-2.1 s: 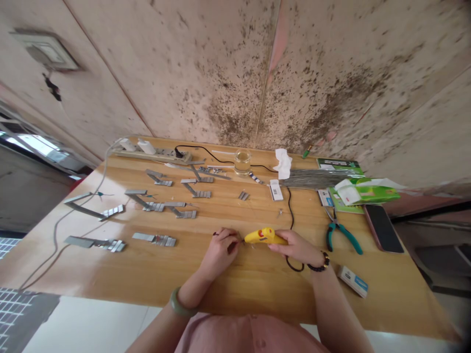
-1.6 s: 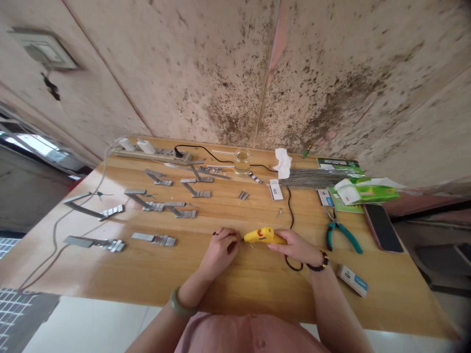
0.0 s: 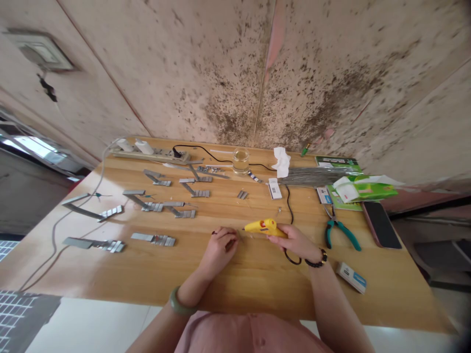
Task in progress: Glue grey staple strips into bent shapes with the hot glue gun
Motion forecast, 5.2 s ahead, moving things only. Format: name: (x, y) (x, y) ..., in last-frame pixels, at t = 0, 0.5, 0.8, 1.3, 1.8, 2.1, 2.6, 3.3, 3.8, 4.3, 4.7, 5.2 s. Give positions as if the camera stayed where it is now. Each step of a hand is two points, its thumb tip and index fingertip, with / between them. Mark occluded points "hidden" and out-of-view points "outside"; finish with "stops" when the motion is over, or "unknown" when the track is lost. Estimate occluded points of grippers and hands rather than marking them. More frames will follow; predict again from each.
yellow hot glue gun: (265, 227) (265, 226) (265, 227) (264, 227) (254, 230) stops
small cross-shaped grey staple piece: (239, 238) (237, 235) (234, 233) (231, 230) stops
left hand: (236, 240)/(239, 242) (233, 237)/(234, 239) (230, 233)/(231, 235) (224, 229)/(228, 225) stops
right hand: (269, 238)/(269, 239) (269, 237)/(270, 238) (268, 237)/(270, 238) (267, 237)/(268, 236) (257, 240)/(256, 239) stops

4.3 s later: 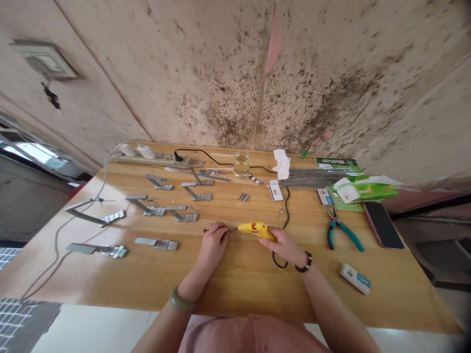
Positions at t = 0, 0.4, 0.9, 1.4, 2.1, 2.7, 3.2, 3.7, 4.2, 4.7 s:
yellow hot glue gun: (257, 229) (255, 231) (256, 231) (256, 231) (257, 230) (258, 227) (260, 224) (260, 222) (258, 220) (255, 222)
right hand: (259, 240)/(258, 238) (258, 242)/(258, 242) (258, 241)/(258, 241) (258, 241)/(258, 240) (258, 240)/(258, 239) (259, 237)/(258, 237) (261, 231)/(259, 224) (262, 230)/(260, 220) (266, 228)/(262, 214) (262, 231)/(260, 215)

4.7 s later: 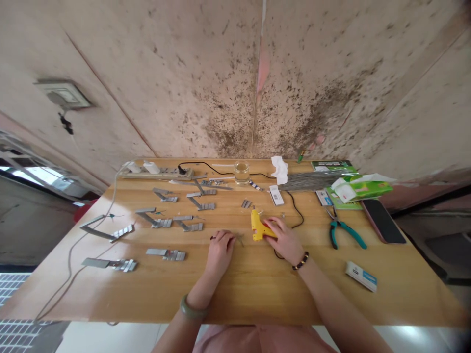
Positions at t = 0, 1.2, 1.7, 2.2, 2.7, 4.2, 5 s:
yellow hot glue gun: (259, 227) (265, 220) (266, 220) (264, 220) (264, 222) (251, 247) (252, 247)
small cross-shaped grey staple piece: (240, 238) (240, 238) (240, 238) (240, 238) (240, 238) (230, 232) (230, 232)
right hand: (267, 235)/(263, 220) (272, 229)/(271, 215) (271, 228)/(274, 216) (270, 228)/(270, 214) (268, 231)/(271, 219) (252, 255)/(251, 249) (251, 256)/(251, 249)

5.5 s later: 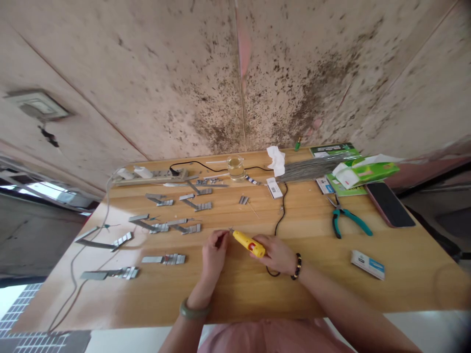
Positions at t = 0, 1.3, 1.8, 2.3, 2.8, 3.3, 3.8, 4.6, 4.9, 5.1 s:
left hand: (227, 235)/(228, 233) (226, 234)/(221, 228) (226, 234)/(222, 229) (227, 235)/(223, 228) (226, 234)/(220, 227) (225, 235)/(219, 226) (227, 236)/(223, 227) stops

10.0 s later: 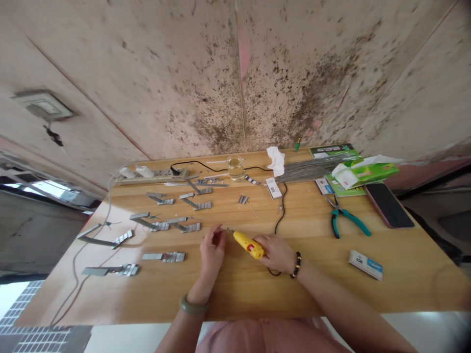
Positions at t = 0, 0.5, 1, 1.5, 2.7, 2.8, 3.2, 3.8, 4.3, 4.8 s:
yellow hot glue gun: (250, 245) (255, 234) (256, 231) (256, 231) (261, 227) (261, 228) (267, 226) (267, 229) (263, 229) (259, 230)
small cross-shaped grey staple piece: (225, 229) (221, 230) (234, 231) stops
left hand: (223, 234)/(221, 226) (221, 232)/(218, 224) (232, 230)/(228, 227) (229, 236)/(223, 233) (220, 263)/(223, 253) (222, 264)/(227, 257) (196, 309)/(202, 301) (185, 327)/(191, 304) (189, 317)/(195, 303) unknown
right hand: (255, 254)/(253, 248) (255, 242)/(257, 237) (257, 239)/(257, 234) (257, 239)/(257, 235) (259, 235)/(260, 235) (259, 235)/(261, 235) (262, 235)/(262, 233) (260, 236)/(265, 235) (260, 235)/(260, 231) (261, 236)/(258, 229)

